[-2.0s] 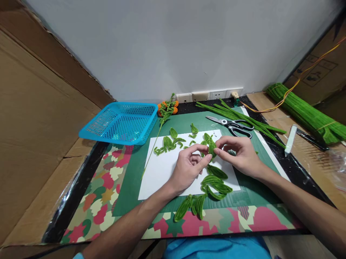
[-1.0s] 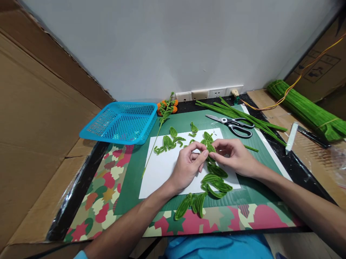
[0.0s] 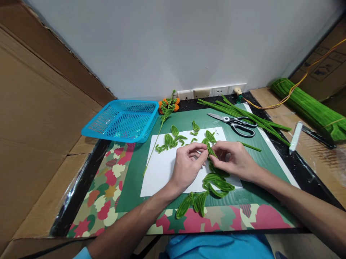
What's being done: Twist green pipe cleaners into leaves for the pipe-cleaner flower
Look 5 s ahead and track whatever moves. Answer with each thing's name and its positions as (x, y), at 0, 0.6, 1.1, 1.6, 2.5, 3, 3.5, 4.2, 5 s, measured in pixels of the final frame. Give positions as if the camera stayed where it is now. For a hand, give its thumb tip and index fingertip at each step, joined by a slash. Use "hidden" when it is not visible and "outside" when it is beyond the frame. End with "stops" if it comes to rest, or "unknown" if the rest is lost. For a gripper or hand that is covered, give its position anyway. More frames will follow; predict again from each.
green pipe-cleaner leaf: (211, 151) (211, 153) (211, 143) (209, 146) (210, 144) (211, 144) (212, 143) (215, 147) (212, 145)
right hand: (211, 158)/(214, 160) (210, 160)/(215, 162) (211, 150)/(212, 149) (214, 148)/(211, 145) (211, 154)/(212, 152) (211, 153)/(212, 156) (212, 149)/(213, 152) (216, 149)/(218, 153) (213, 150)/(208, 139)

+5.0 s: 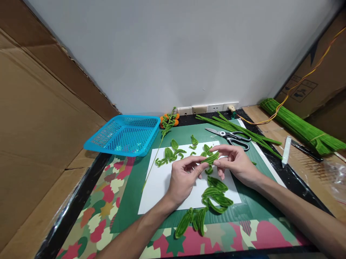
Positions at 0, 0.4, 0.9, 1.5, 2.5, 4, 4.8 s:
green pipe-cleaner leaf: (211, 158) (212, 158) (215, 162) (217, 167) (213, 165) (220, 161) (219, 164)
left hand: (210, 164)/(207, 160) (208, 161)/(209, 157) (211, 165)/(206, 178) (213, 169)/(205, 183) (213, 168)/(201, 180) (212, 167)/(212, 174) (210, 171)/(213, 176)
right hand: (213, 164)/(208, 153) (218, 160)/(213, 158) (216, 161)/(218, 165) (211, 165)/(224, 175) (213, 159)/(221, 171) (211, 160)/(222, 174) (208, 163)/(224, 174)

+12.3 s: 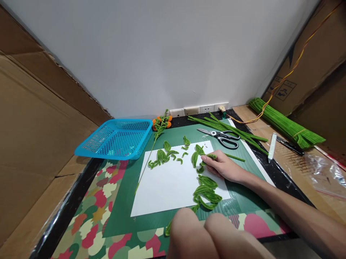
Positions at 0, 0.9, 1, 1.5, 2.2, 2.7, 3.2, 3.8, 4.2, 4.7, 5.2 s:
green pipe-cleaner leaf: (211, 157) (211, 156) (210, 157) (211, 157) (211, 157) (211, 158) (212, 157) (207, 164) (205, 164) (213, 169) (214, 175)
right hand: (200, 156)/(215, 172) (199, 156)/(214, 172) (199, 156)/(214, 172) (201, 156)/(213, 173) (199, 157)/(213, 171) (200, 157)/(214, 172) (200, 158)/(213, 172) (204, 152)/(206, 163) (201, 155)/(212, 165) (203, 164)/(213, 174) (203, 167)/(214, 178)

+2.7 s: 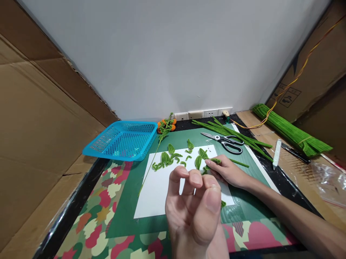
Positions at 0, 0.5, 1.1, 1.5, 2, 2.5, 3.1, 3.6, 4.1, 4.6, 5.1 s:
green pipe-cleaner leaf: (216, 161) (217, 161) (212, 167) (209, 167) (218, 173) (219, 179) (216, 177) (213, 175) (206, 173) (210, 173) (207, 173)
left hand: (221, 182)/(190, 175) (219, 169)/(199, 162) (183, 143)/(183, 141) (199, 159)/(196, 175) (197, 178)/(196, 188) (208, 182)/(207, 191) (203, 186)/(203, 197) (202, 182)/(204, 193) (198, 179)/(199, 191) stops
right hand: (204, 160)/(219, 176) (205, 161)/(217, 175) (209, 155)/(210, 166) (206, 158)/(217, 169) (208, 168)/(218, 177) (208, 170)/(219, 181) (211, 167)/(222, 180) (206, 177)/(220, 182) (203, 165)/(215, 177) (207, 170)/(218, 182) (206, 169)/(219, 181)

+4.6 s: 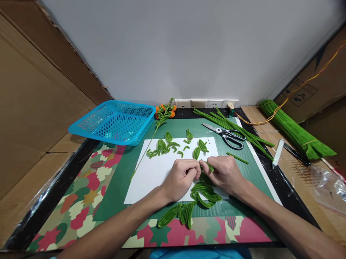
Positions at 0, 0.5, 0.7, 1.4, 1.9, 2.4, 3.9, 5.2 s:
green pipe-cleaner leaf: (208, 167) (205, 167) (204, 166) (202, 166) stops
left hand: (196, 170)/(196, 182) (195, 170)/(195, 184) (194, 170)/(195, 183) (192, 168)/(193, 180) (190, 166)/(193, 178) (191, 165)/(195, 173) (200, 154)/(197, 167) (194, 159)/(197, 164)
right hand: (205, 163)/(214, 176) (204, 162)/(216, 176) (204, 160)/(216, 175) (202, 171)/(213, 178) (202, 173)/(208, 170) (203, 163)/(198, 154) (204, 156)/(206, 170) (205, 159)/(211, 169)

